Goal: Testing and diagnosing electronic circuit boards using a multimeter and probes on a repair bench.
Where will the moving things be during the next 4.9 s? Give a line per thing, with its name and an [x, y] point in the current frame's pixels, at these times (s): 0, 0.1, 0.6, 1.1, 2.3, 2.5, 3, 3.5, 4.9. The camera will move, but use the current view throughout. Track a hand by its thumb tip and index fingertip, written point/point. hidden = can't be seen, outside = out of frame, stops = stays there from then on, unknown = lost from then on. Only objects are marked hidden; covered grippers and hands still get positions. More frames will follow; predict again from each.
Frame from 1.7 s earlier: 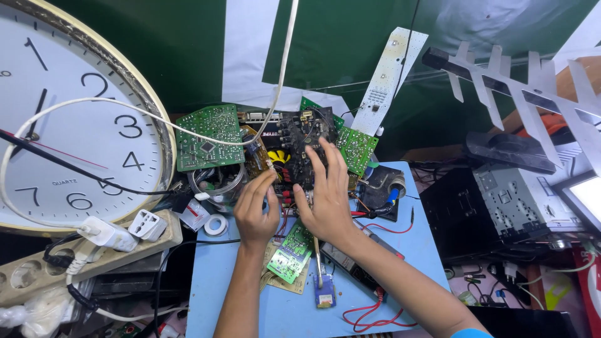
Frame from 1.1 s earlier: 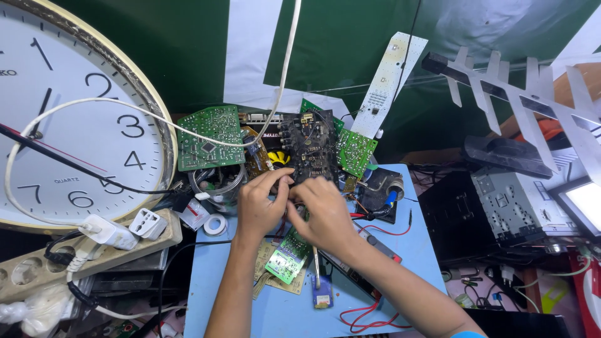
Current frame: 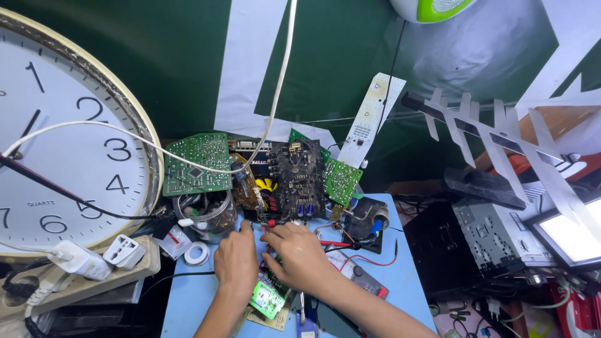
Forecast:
black power cord with plug: [193, 273] [193, 273] [264, 225] [237, 215] [213, 275] [245, 235] [274, 222] [199, 230] [121, 223]
left hand: [244, 249]/[244, 227] [243, 247]/[244, 226] [254, 240]/[253, 231] [222, 232]/[228, 217] [138, 278]/[155, 249] [246, 248]/[251, 228] [292, 205]/[291, 194] [284, 198]/[275, 173] [312, 219]/[314, 204]
right hand: [264, 255]/[264, 239] [265, 253]/[263, 236] [267, 229]/[268, 218] [279, 217]/[280, 197] [285, 215]/[285, 203] [278, 216]/[285, 207] [261, 226]/[264, 210] [193, 242]/[196, 230] [109, 231]/[121, 224]

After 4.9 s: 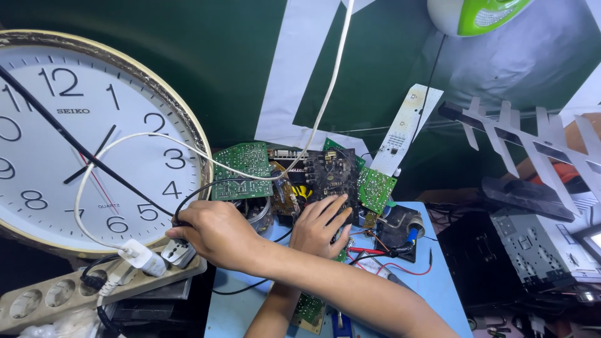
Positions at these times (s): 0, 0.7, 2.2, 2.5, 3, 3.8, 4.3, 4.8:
black power cord with plug: [178, 223] [176, 226] [167, 226] [167, 225] [167, 224] [162, 219] [168, 220] [211, 249]
right hand: [172, 230]/[180, 224] [168, 237]/[189, 237] [168, 248]/[181, 242] [167, 243]/[182, 241] [186, 242]/[186, 243] [187, 239]/[179, 233] [180, 237]/[183, 226] [216, 263]/[239, 256]

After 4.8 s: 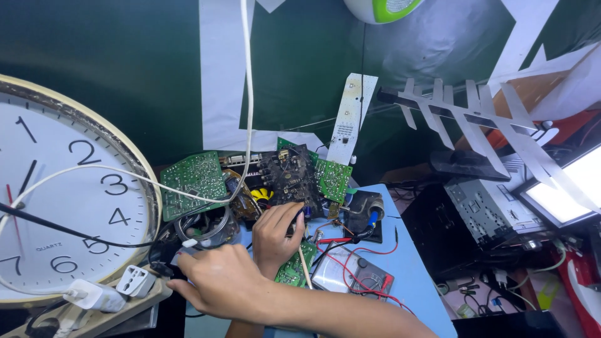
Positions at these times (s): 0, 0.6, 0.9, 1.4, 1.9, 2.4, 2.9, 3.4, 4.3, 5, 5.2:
green and brown power supply circuit board: [295, 272] [295, 272] [295, 272] [295, 272] [295, 272] [278, 261] [278, 263] [270, 270] [270, 270] [258, 262] [252, 253]
small wooden-handled brush: [304, 268] [304, 268] [304, 268] [304, 268] [304, 268] [304, 268] [304, 268] [304, 268] hidden [285, 240] [275, 228]
black power cord with plug: [167, 270] [222, 307] stops
blue-handled soldering iron: [373, 219] [373, 219] [368, 217] [360, 215] [375, 209] [370, 211] [379, 207] stops
left hand: [300, 213]/[303, 205] [346, 245]/[341, 231] [342, 237]/[340, 235] [346, 229]/[341, 231] [327, 247]/[331, 244] [315, 211]/[325, 204] [320, 201]/[331, 189] [287, 231]/[293, 226] [266, 240]/[270, 246] [260, 249]/[259, 255] [247, 243]/[247, 249]
right hand: [171, 284]/[197, 272] [279, 257]/[287, 256] [320, 217]/[325, 218] [351, 229]/[355, 212] [373, 218]/[373, 208] [371, 224]/[362, 202] [303, 251]/[316, 238] [301, 236]/[310, 240] [328, 248]/[325, 241] [301, 226]/[313, 229] [295, 212]/[303, 215]

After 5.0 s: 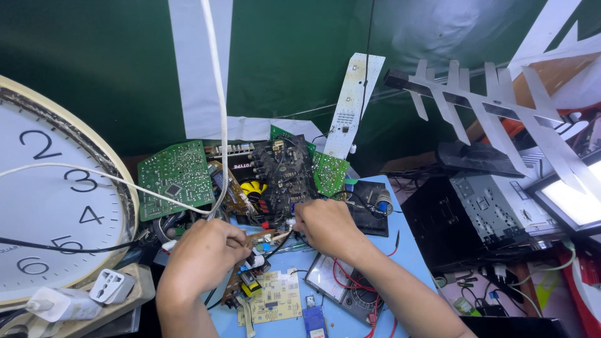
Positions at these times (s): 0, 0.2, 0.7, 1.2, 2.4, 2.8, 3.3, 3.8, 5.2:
green and brown power supply circuit board: [246, 266] [239, 256] [247, 247] [254, 247] [266, 229] [269, 233] [266, 238] [270, 232] [277, 227]
small wooden-handled brush: [278, 237] [266, 225] [267, 204] [284, 193] [315, 186] [312, 194] [313, 192] [296, 178] [305, 198]
left hand: [247, 252]/[247, 258] [233, 246]/[233, 253] [242, 233]/[244, 234] [253, 232]/[255, 233] [256, 204]/[263, 189] [258, 204]/[261, 191] [262, 206]/[264, 192] [269, 213]/[279, 207] [271, 210]/[272, 210]
right hand: [295, 223]/[308, 227] [288, 208]/[297, 212] [283, 213]/[287, 169] [306, 187]/[313, 166] [335, 175]/[322, 186] [326, 184]/[320, 194] [317, 184]/[313, 192] [286, 197]/[285, 188] [289, 210]/[284, 208]

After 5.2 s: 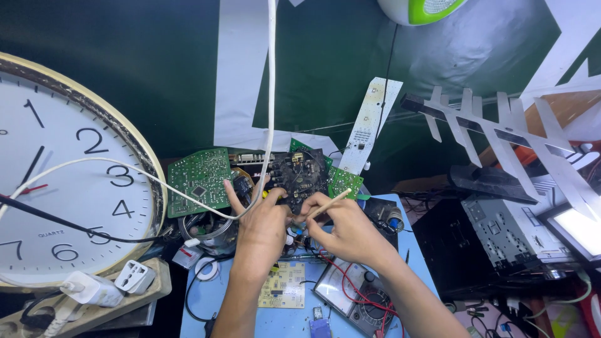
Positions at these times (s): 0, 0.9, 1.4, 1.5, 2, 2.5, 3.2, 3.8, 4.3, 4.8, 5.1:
small wooden-handled brush: [323, 208] [324, 180] [319, 186] [319, 189] [311, 201] [312, 198] [306, 210] [308, 203] [305, 210] [311, 208] [306, 206]
left hand: [288, 219]/[289, 219] [294, 226]/[301, 212] [301, 224]/[303, 216] [298, 222]/[299, 219] [284, 224]/[288, 220] [308, 242]/[290, 217] [304, 239]/[290, 219] [308, 240]/[296, 224] stops
right hand: [307, 219]/[302, 216] [306, 201]/[306, 194] [306, 208]/[312, 211] [306, 211]/[309, 212] [294, 218]/[297, 216] [293, 214]/[298, 216] [290, 224]/[299, 226] [295, 222]/[307, 228] [293, 224]/[299, 224] [296, 219]/[305, 226] [293, 221]/[299, 221]

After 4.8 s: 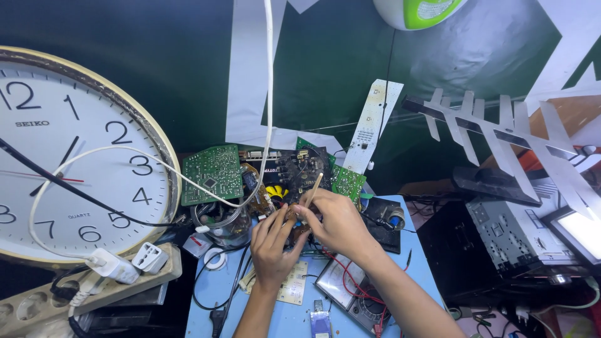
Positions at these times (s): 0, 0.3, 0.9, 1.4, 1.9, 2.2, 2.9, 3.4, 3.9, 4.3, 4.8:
right hand: [295, 208]/[304, 216] [292, 210]/[299, 212] [287, 208]/[295, 214] [290, 204]/[298, 214] [291, 205]/[298, 214] [291, 206]/[297, 213] [290, 206]/[294, 210] [286, 207]/[290, 212] [289, 206]/[298, 213] [292, 211]/[306, 219] [288, 209]/[292, 210]

